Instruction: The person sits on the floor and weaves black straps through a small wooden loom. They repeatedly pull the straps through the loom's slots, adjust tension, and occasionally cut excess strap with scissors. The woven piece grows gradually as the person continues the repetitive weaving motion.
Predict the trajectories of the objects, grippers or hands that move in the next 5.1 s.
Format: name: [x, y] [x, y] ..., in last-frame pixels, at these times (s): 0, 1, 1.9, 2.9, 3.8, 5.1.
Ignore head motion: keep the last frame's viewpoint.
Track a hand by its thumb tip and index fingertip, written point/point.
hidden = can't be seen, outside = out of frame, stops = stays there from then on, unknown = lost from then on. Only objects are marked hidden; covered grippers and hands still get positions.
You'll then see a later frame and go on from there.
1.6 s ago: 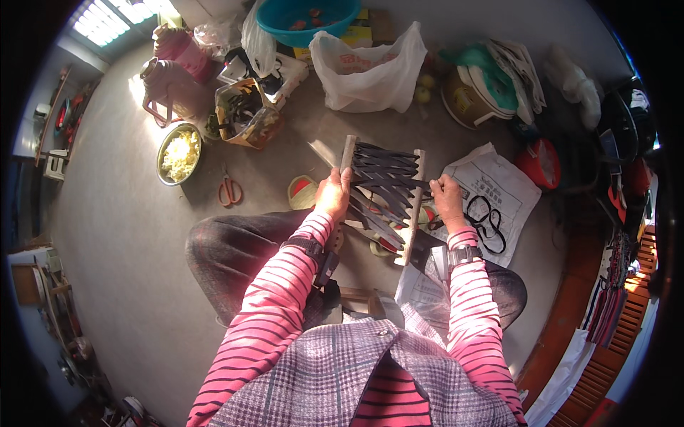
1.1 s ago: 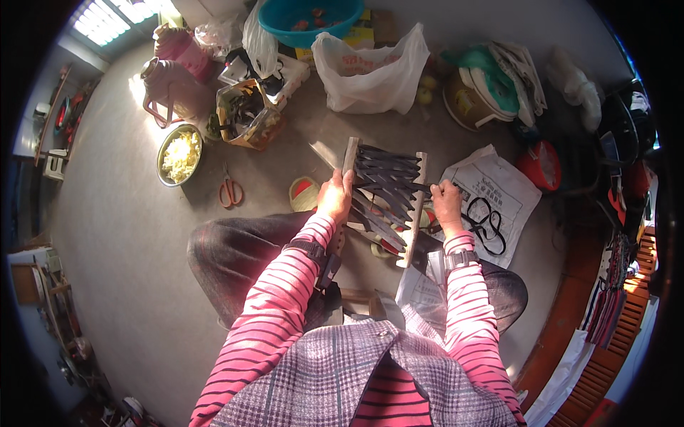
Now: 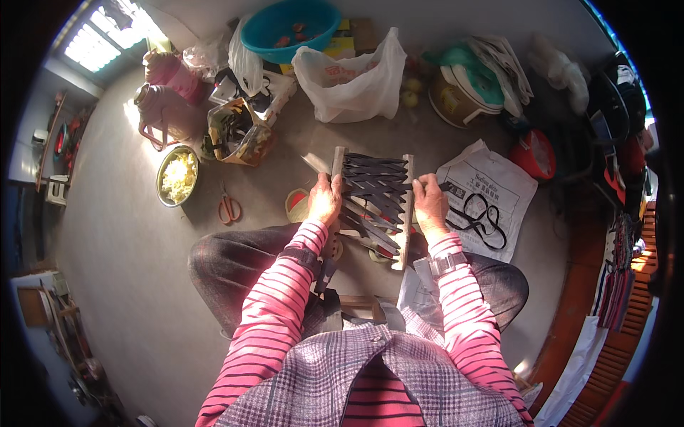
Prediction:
left hand: [339, 176]/[331, 182] [337, 176]/[336, 185] [346, 178]/[335, 188] [381, 199]/[378, 163] [400, 211]/[394, 174] [391, 241]/[394, 210]
right hand: [416, 182]/[423, 183] [407, 187]/[416, 194] [420, 189]/[426, 193] [418, 192]/[421, 200] stops

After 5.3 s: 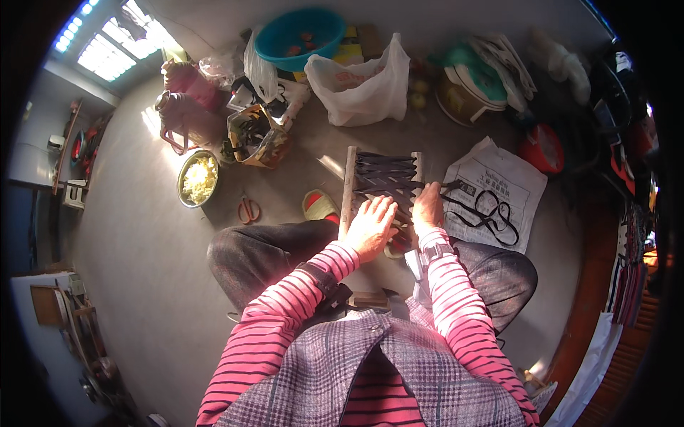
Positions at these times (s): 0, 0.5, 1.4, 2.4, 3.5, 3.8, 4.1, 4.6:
long black strap: [484, 215] [491, 218] [490, 217] [488, 217] [414, 232] stops
left hand: [392, 231]/[393, 203] [367, 219]/[362, 208] [434, 216]/[425, 193] [436, 226]/[434, 231] [356, 207]/[351, 212] [347, 205]/[340, 208] stops
right hand: [426, 186]/[428, 191] [439, 180]/[441, 180] [426, 187]/[429, 194] [426, 191]/[433, 198] [420, 191]/[428, 193] stops

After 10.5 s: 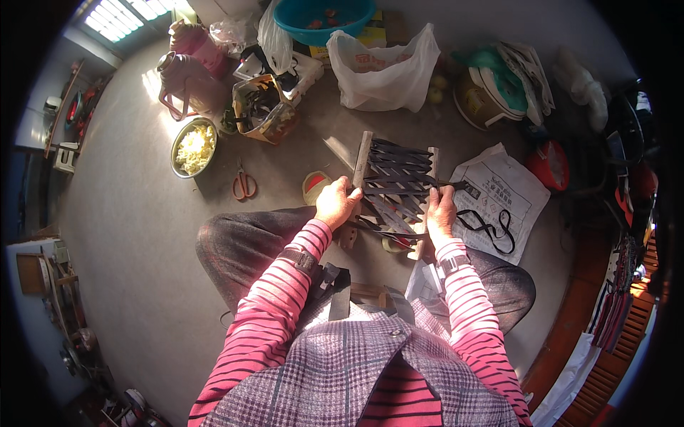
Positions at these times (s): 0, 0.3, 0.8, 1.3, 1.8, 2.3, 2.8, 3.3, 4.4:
long black strap: [413, 236] [413, 236] [412, 236] [412, 236] [432, 227] [439, 226] [422, 234] [426, 220] [421, 205]
right hand: [431, 189]/[439, 191] [432, 189]/[439, 190] [432, 188]/[439, 191] [432, 187]/[440, 194] [383, 231]/[383, 227] [399, 238]/[403, 233] [432, 239]/[434, 241] [437, 222]/[443, 228] [430, 203]/[437, 207]

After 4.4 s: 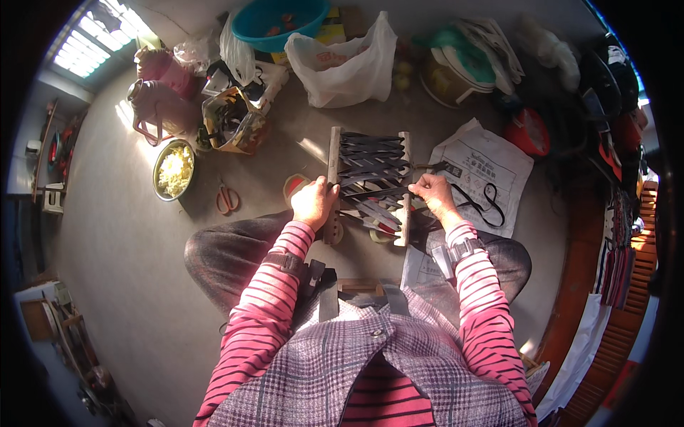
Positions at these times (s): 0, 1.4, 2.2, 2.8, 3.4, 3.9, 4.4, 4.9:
left hand: [338, 188]/[324, 189] [338, 188]/[324, 190] [338, 189]/[323, 192] [338, 188]/[324, 192] [337, 187]/[324, 191] [337, 192]/[330, 191] [348, 203]/[339, 204] [360, 214]/[354, 214]

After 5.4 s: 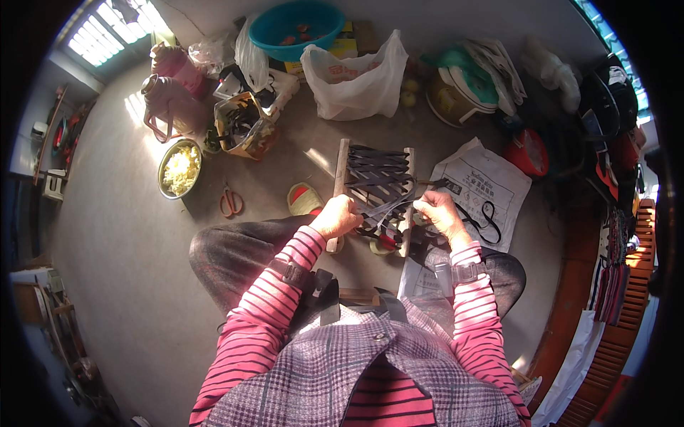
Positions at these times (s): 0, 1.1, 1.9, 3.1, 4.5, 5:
left hand: [358, 219]/[353, 221] [348, 227]/[348, 227] [348, 185]/[335, 175] [344, 180]/[339, 173] [346, 167]/[338, 177] [347, 169]/[340, 177]
right hand: [415, 204]/[422, 212] [396, 270]/[397, 265] [413, 184]/[420, 188] [419, 181]/[420, 186] stops

